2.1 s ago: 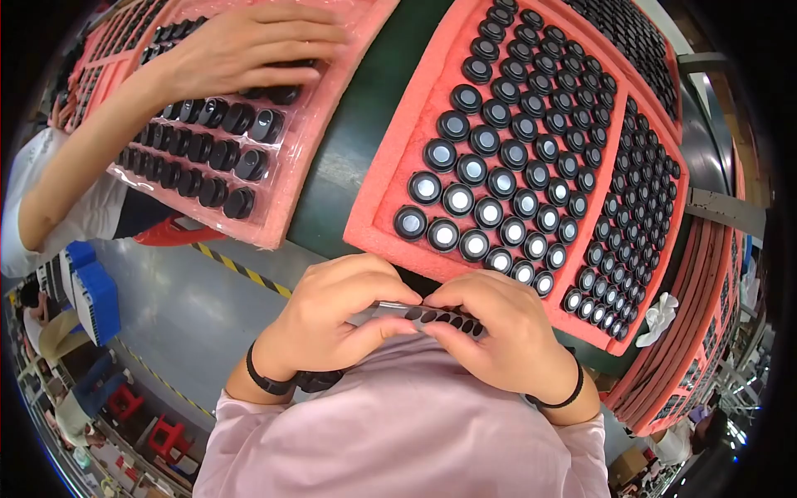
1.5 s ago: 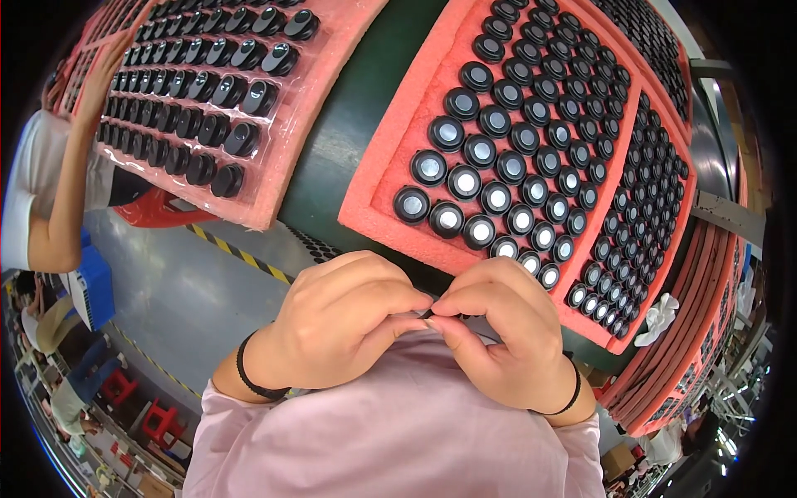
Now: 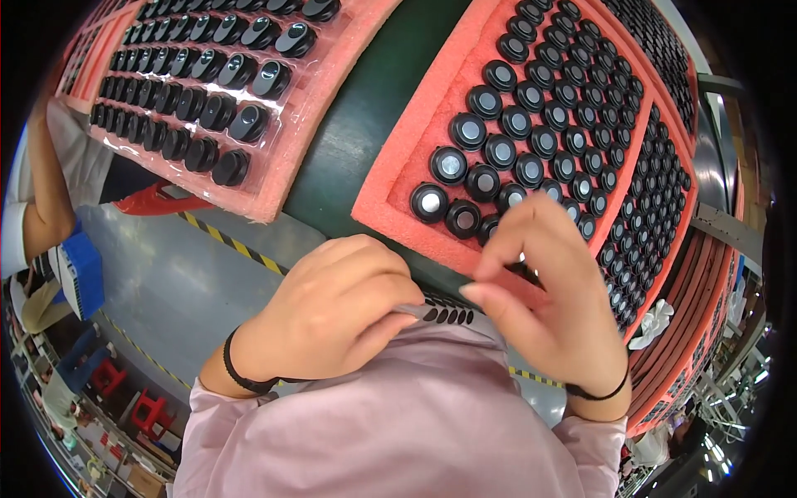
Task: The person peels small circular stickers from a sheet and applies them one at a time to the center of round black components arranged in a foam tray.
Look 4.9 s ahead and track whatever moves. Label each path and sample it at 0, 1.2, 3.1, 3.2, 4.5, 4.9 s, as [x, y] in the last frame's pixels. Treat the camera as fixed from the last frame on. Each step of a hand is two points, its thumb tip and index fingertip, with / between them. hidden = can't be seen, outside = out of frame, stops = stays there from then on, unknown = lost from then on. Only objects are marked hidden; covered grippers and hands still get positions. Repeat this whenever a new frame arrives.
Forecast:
clear sheet of black round stickers: [436, 314] [440, 302] [453, 333] [454, 333] [432, 309] [456, 310]
black round sticker: [463, 290] [428, 202] stops
black round sticker: hidden hidden [432, 332] [432, 332] [449, 336] [458, 215]
left hand: [407, 323]/[403, 303] [405, 297]/[403, 288] [419, 342]/[423, 314] [421, 343]/[424, 315] [428, 333]/[426, 300] [421, 314]/[425, 292]
right hand: [478, 288]/[492, 276] [449, 199]/[459, 192] [442, 340]/[458, 321] [445, 341]/[462, 323] [465, 331]/[479, 326] [472, 213]/[486, 208]

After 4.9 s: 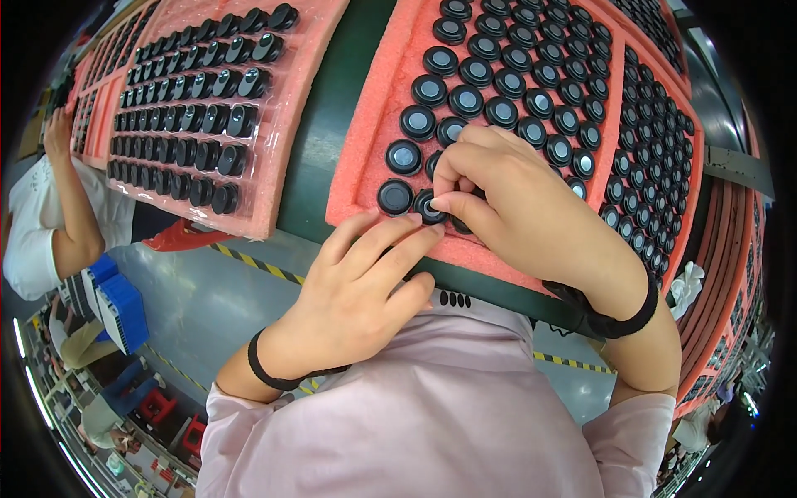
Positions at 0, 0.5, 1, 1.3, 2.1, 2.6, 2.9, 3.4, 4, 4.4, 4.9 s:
clear sheet of black round stickers: [452, 300] [450, 298] [450, 298] [451, 299] [435, 312] [431, 305] [434, 304] [473, 308] stops
black round sticker: hidden hidden hidden hidden hidden [438, 308] [440, 308] [465, 218] stops
right hand: [446, 201]/[458, 193] [441, 198]/[455, 193] [441, 198]/[454, 194] [447, 188]/[453, 178] [449, 317]/[459, 307] [452, 312]/[459, 302] [457, 312]/[466, 303] [482, 217]/[495, 210] [478, 209]/[492, 207] [478, 210]/[492, 208] [481, 205]/[493, 196]

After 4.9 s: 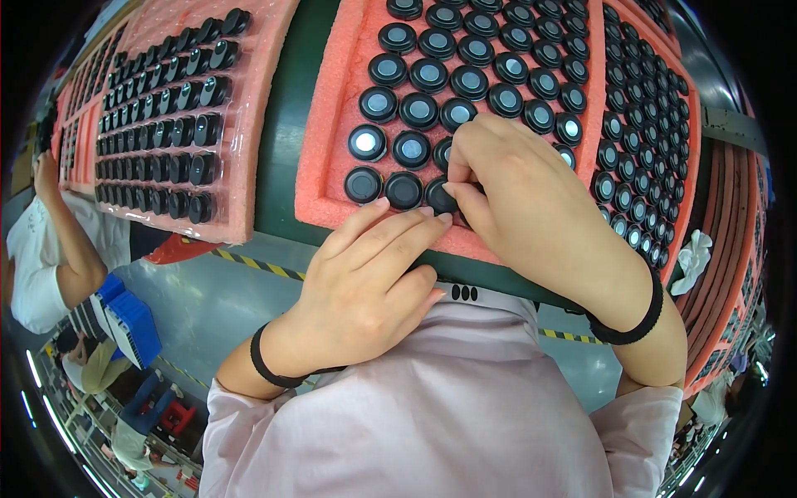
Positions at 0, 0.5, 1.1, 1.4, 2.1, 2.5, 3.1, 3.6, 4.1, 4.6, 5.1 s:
clear sheet of black round stickers: [461, 294] [433, 328] [454, 302] [456, 300] [456, 297] [460, 292] [484, 305] [484, 299] [484, 298] [484, 298] [476, 302]
black round sticker: hidden hidden [463, 304] [462, 303] [462, 298] [467, 294] [484, 235] [476, 210] stops
left hand: [426, 295]/[420, 279] [400, 345]/[402, 316] [414, 309]/[442, 285] [426, 310]/[448, 286] [427, 300]/[437, 284] [428, 298]/[440, 280] [437, 300]/[451, 283] [446, 292]/[439, 283] unknown
right hand: [459, 184]/[469, 173] [466, 342]/[465, 315] [472, 310]/[478, 290] [476, 308]/[482, 295] [481, 304]/[482, 294] [483, 299]/[490, 283] [499, 240]/[510, 228] [492, 208]/[501, 199] [491, 207]/[502, 200] [492, 203]/[503, 195] [502, 311]/[510, 294]

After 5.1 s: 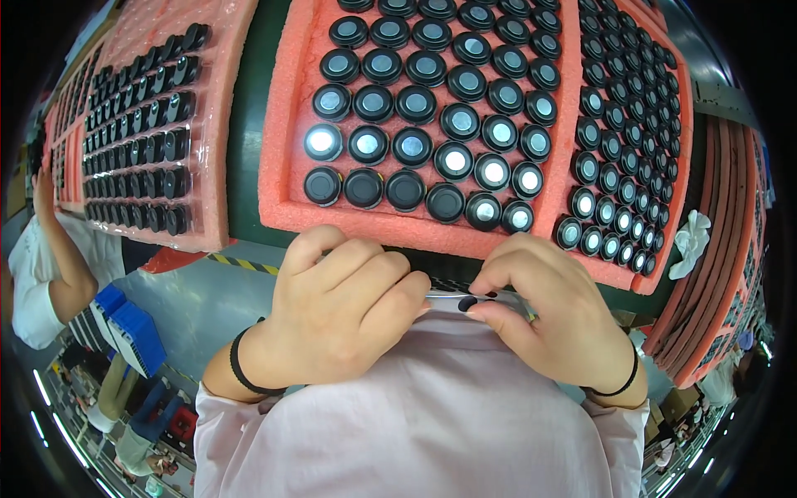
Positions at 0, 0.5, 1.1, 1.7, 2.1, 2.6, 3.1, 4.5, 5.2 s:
clear sheet of black round stickers: [451, 298] [459, 295] [456, 289] [484, 299] [487, 299] [488, 299] [489, 300] [484, 296] [485, 292]
black round sticker: [467, 303] [468, 296] [468, 293] [486, 213] stops
left hand: [404, 303]/[418, 279] [432, 307]/[438, 275] [431, 303]/[438, 269] [448, 302]/[450, 289] [450, 301]/[444, 292] [450, 300]/[449, 289] [453, 304]/[451, 288] [438, 304]/[465, 273] [437, 300]/[464, 270]
right hand: [481, 306]/[486, 288] [481, 298]/[485, 289] [487, 295]/[487, 289] [503, 216]/[513, 205] [498, 211]/[508, 202] [494, 212]/[503, 200] [516, 205]/[525, 193] [509, 297]/[518, 289] [513, 299]/[516, 287]

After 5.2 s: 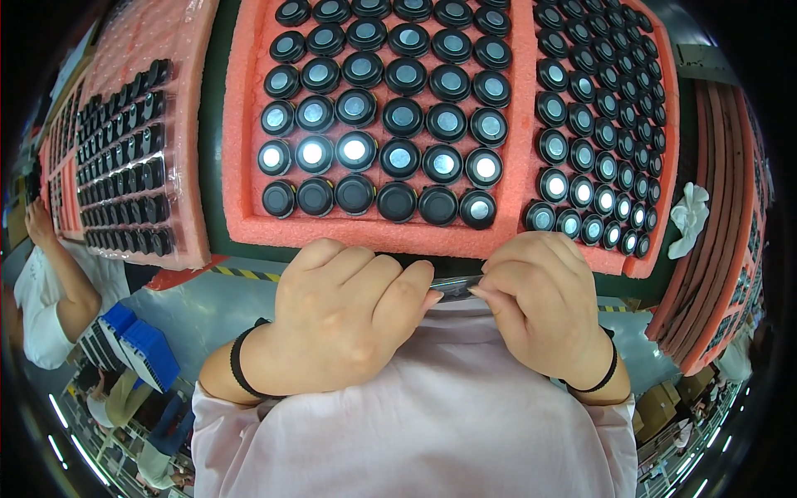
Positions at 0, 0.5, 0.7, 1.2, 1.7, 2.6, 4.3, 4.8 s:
clear sheet of black round stickers: [453, 288] [452, 277] [470, 292] [486, 293] [489, 292] [464, 298] [261, 451] [430, 335]
black round sticker: [472, 286] [471, 312] [493, 243] [477, 208] stops
left hand: [406, 299]/[426, 267] [403, 294]/[418, 266] [433, 308]/[438, 285] [449, 295]/[445, 288] [446, 294]/[449, 287] [430, 317]/[436, 298] [237, 452]/[221, 459] [389, 361]/[396, 353]
right hand: [486, 293]/[486, 281] [486, 307]/[495, 299] [504, 247]/[516, 234] [493, 207]/[505, 202] [491, 208]/[502, 201] [500, 244]/[511, 235] [307, 407]/[249, 457] [486, 353]/[483, 331]

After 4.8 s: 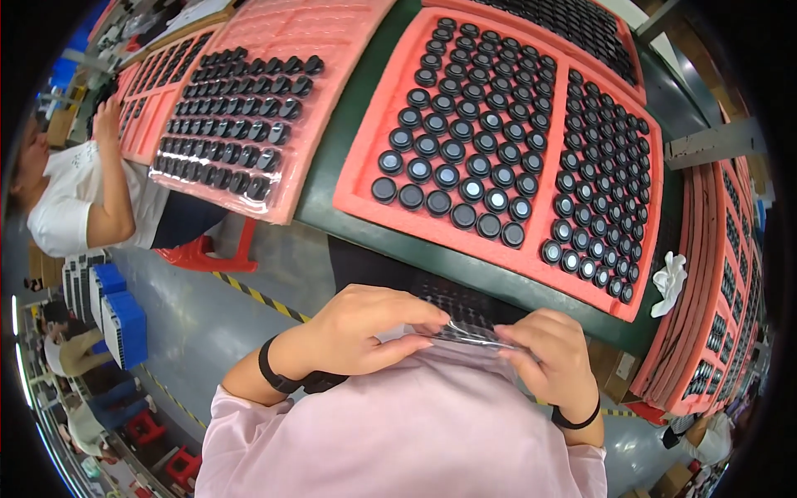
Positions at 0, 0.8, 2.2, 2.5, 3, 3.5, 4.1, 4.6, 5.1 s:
clear sheet of black round stickers: [461, 326] [496, 298] [520, 305] [521, 305] [522, 307] [521, 304] [530, 311] [543, 315] [542, 315]
black round sticker: hidden hidden hidden hidden hidden [523, 306] [542, 324] [547, 259] [543, 257]
left hand: [423, 342]/[437, 328] [489, 312]/[501, 281] [505, 326]/[517, 290] [506, 323]/[518, 290] [504, 328]/[514, 294] [505, 328]/[516, 290] [507, 334]/[514, 302] [512, 318]/[508, 306] [514, 319]/[509, 302]
right hand: [498, 358]/[501, 332] [508, 311]/[519, 289] [520, 313]/[537, 300] [521, 312]/[536, 297] [521, 315]/[538, 300] [521, 315]/[539, 299] [541, 323]/[554, 312] [556, 262]/[565, 256] [553, 261]/[563, 256]

